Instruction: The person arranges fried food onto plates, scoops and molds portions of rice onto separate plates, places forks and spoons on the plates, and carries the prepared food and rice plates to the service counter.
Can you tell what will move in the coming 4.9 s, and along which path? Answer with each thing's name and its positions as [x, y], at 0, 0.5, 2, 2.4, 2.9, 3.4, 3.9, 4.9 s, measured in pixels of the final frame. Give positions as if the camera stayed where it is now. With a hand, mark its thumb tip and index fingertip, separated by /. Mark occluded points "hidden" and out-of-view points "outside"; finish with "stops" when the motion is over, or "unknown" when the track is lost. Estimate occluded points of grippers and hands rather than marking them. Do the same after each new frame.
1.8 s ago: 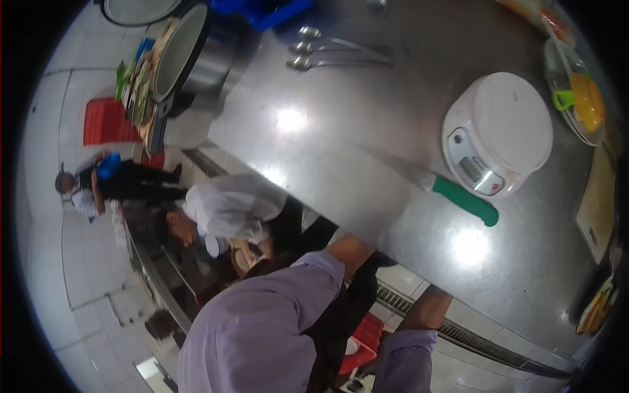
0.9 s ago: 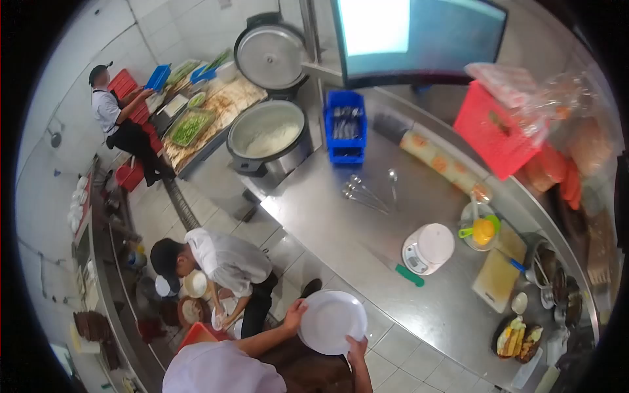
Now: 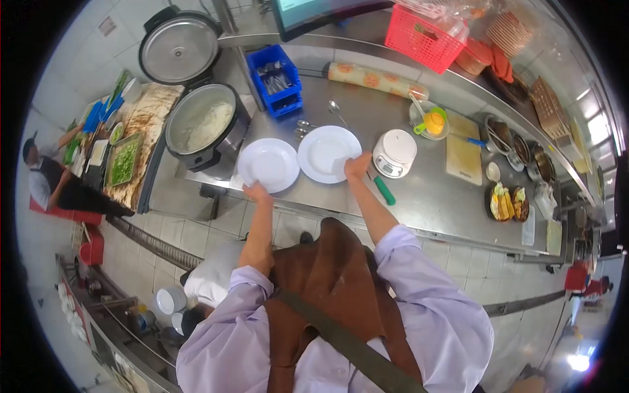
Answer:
white plate: [330, 153] [356, 128] [367, 107] stops
small orange bowl: [433, 123] [433, 123] [439, 126] [441, 122] [407, 114] [251, 115] [155, 151] [188, 109]
green rice paddle: [429, 121] [429, 121] [438, 118] [436, 117] [397, 106] [284, 126] [218, 113] [206, 105]
left hand: [258, 178]/[248, 177] [256, 189]/[238, 182] [267, 131]/[270, 117] [299, 131]/[305, 117] [342, 120]/[349, 89] [248, 121]/[252, 96] [155, 143]/[148, 146] [183, 100]/[183, 106]
right hand: [352, 157]/[365, 151] [375, 133]/[385, 133] [419, 122]/[442, 115] [435, 125]/[447, 121] [416, 124]/[423, 111] [288, 115]/[275, 101] [209, 110]/[212, 111] [203, 106]/[202, 101]

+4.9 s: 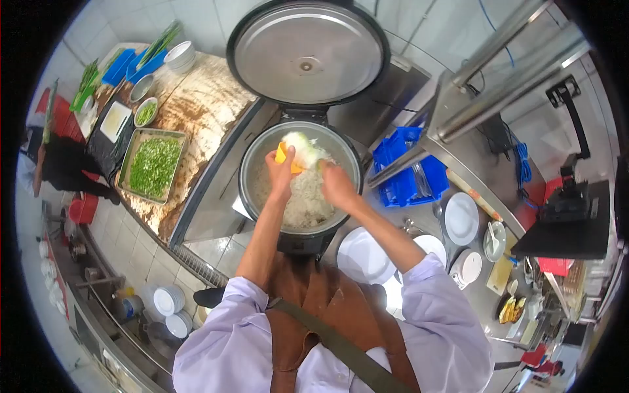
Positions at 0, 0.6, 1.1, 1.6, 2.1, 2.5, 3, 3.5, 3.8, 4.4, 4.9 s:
small orange bowl: [289, 157] [283, 168] [282, 169] [287, 182] [286, 177] [286, 176] [290, 176] [287, 190] [297, 192] [383, 260] [318, 224]
green rice paddle: [316, 160] [316, 157] [296, 179] [312, 164] [304, 175] [297, 190] [301, 186] [315, 169] [365, 191] [428, 273] [408, 221]
portion of white rice: [300, 148] [286, 164] [280, 163] [286, 178] [281, 174] [284, 168] [289, 166] [284, 184] [288, 185] [336, 228] [368, 255]
left hand: [292, 149]/[283, 151] [266, 163]/[280, 154] [290, 171]/[270, 156] [290, 178]/[278, 168] [284, 172]/[278, 163] [261, 177]/[278, 163] [269, 174]/[285, 163] [273, 183]/[283, 173] [276, 185]/[295, 175] [382, 271]/[392, 254] [336, 233]/[317, 211]
right hand: [327, 179]/[323, 167] [329, 167]/[334, 167] [303, 189]/[314, 197] [313, 178]/[320, 182] [313, 188]/[320, 193] [305, 203]/[316, 211] [309, 200]/[320, 207] [315, 183]/[322, 190] [367, 209]/[372, 211] [424, 283]/[421, 291] [413, 239]/[414, 243]

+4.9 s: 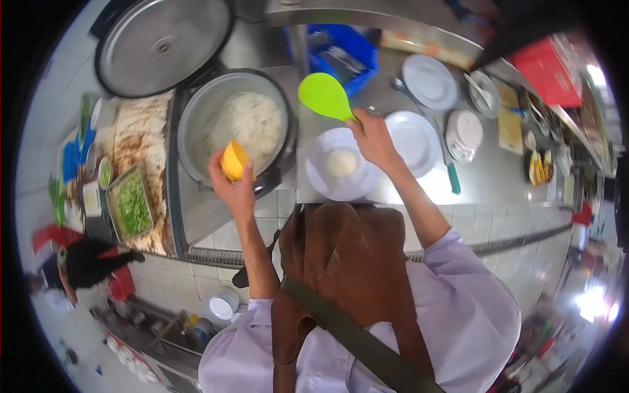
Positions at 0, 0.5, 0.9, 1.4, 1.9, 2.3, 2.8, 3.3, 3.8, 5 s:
small orange bowl: [234, 161] [206, 140] [234, 133] [248, 140] [217, 127] [195, 119] [197, 122] [195, 118] [208, 126] [209, 123]
green rice paddle: [334, 104] [258, 93] [267, 101] [243, 108] [216, 118] [213, 108] [216, 125] [205, 115] [223, 121] [219, 120]
portion of white rice: hidden hidden hidden hidden [218, 121] [199, 113] [200, 115] [200, 109] [211, 118] [211, 116]
left hand: [255, 159]/[228, 150] [218, 139]/[203, 141] [242, 123]/[222, 123] [248, 124]/[238, 125] [201, 126]/[214, 117] [179, 126]/[186, 108] [204, 120]/[187, 116] [193, 119]/[193, 111] [210, 122]/[208, 116] [195, 130]/[202, 115]
right hand: [352, 120]/[358, 124] [252, 107]/[252, 105] [262, 122]/[261, 123] [251, 130]/[254, 130] [234, 126]/[233, 120] [222, 113]/[241, 115] [220, 131]/[247, 133] [213, 124]/[226, 122] [228, 130]/[248, 129] [231, 129]/[235, 129]

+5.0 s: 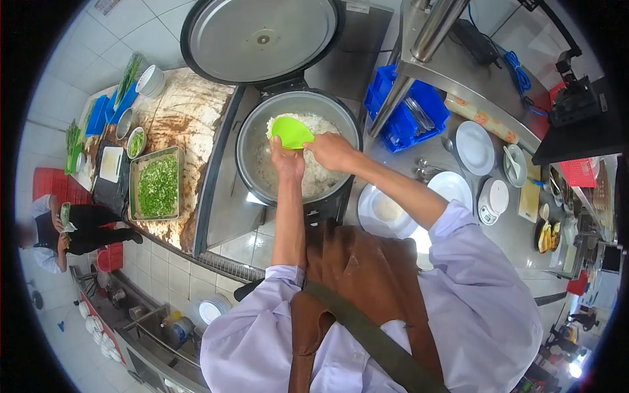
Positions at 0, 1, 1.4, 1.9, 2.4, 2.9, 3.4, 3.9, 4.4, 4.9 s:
small orange bowl: [287, 135] [286, 139] [283, 141] [291, 147] [344, 157] [458, 195] [435, 191] [406, 210] [404, 208] [401, 203]
green rice paddle: [300, 136] [303, 103] [306, 118] [303, 151] [398, 151] [482, 250] [477, 232] [417, 212] [416, 211] [415, 206]
portion of white rice: [284, 128] [287, 134] [283, 136] [284, 139] [327, 151] [400, 179] [445, 200] stops
left hand: [272, 136]/[281, 124] [275, 136]/[280, 127] [271, 141]/[278, 128] [285, 143]/[290, 134] [324, 153]/[339, 140] [458, 200]/[459, 188] [437, 203]/[443, 184] [404, 222]/[413, 204] [404, 218]/[412, 202] [400, 218]/[410, 202]
right hand: [311, 149]/[311, 150] [307, 115]/[317, 117] [316, 132]/[326, 138] [313, 165]/[313, 163] [404, 166]/[403, 176] [480, 255]/[472, 263] [474, 242]/[471, 247] [417, 238]/[422, 223] [415, 237]/[420, 223] [411, 227]/[418, 216]

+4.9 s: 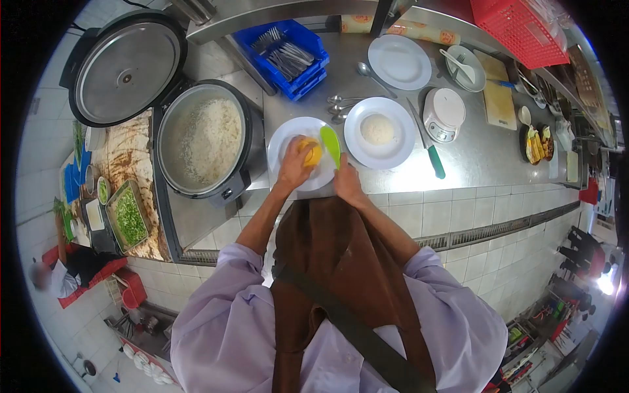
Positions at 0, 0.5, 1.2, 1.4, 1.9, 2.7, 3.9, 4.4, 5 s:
small orange bowl: [310, 151] [311, 150] [305, 151] [305, 150] [303, 151] [276, 170] [210, 224] [170, 203] [172, 208]
green rice paddle: [333, 148] [333, 143] [327, 142] [326, 140] [325, 133] [300, 147] [214, 217] [158, 173] [227, 140]
left hand: [315, 167]/[318, 147] [312, 165]/[318, 146] [309, 160]/[308, 140] [310, 161]/[307, 143] [308, 162]/[301, 139] [280, 186]/[263, 161] [184, 214]/[192, 189] [156, 218]/[160, 201] [165, 211]/[165, 204]
right hand: [335, 172]/[341, 157] [333, 165]/[339, 150] [341, 164]/[339, 152] [342, 164]/[340, 148] [330, 153]/[330, 143] [301, 169]/[300, 166] [218, 226]/[210, 214] [171, 181]/[168, 171] [228, 143]/[230, 141]

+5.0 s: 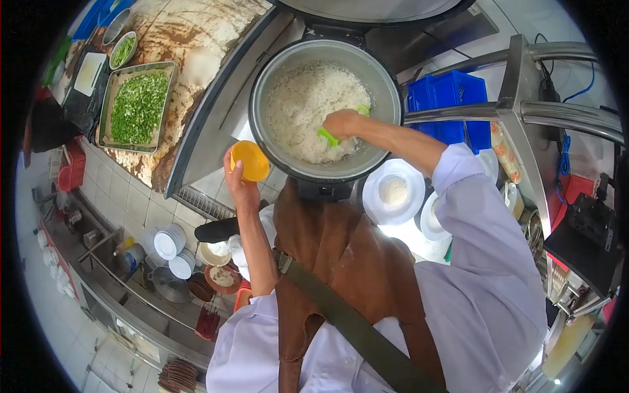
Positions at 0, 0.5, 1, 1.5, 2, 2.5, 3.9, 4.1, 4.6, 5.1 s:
small orange bowl: [249, 162] [250, 162] [313, 102] [311, 118] [293, 123] [297, 103] [333, 102] [331, 107] [325, 99] [327, 99]
green rice paddle: [341, 127] [338, 140] [356, 109] [365, 85] [352, 88] [340, 90] [353, 118] [352, 121] [349, 107] [343, 110]
portion of white rice: hidden hidden [335, 83] [315, 111] [297, 118] [302, 98] [335, 90] [333, 94] [320, 87] [321, 88]
left hand: [240, 161]/[235, 147] [249, 161]/[236, 146] [327, 94]/[303, 81] [285, 104]/[309, 94] [260, 119]/[286, 101] [268, 93]/[292, 80] [346, 108]/[319, 86] [345, 110]/[322, 86] [325, 102]/[317, 83] [332, 103]/[330, 89]
right hand: [341, 130]/[342, 130] [332, 141]/[335, 140] [358, 116]/[355, 114] [373, 99]/[369, 92] [321, 95]/[321, 92] [345, 98]/[340, 100] [355, 123]/[377, 140] [356, 125]/[377, 143] [356, 118]/[366, 129] [347, 126]/[352, 131]

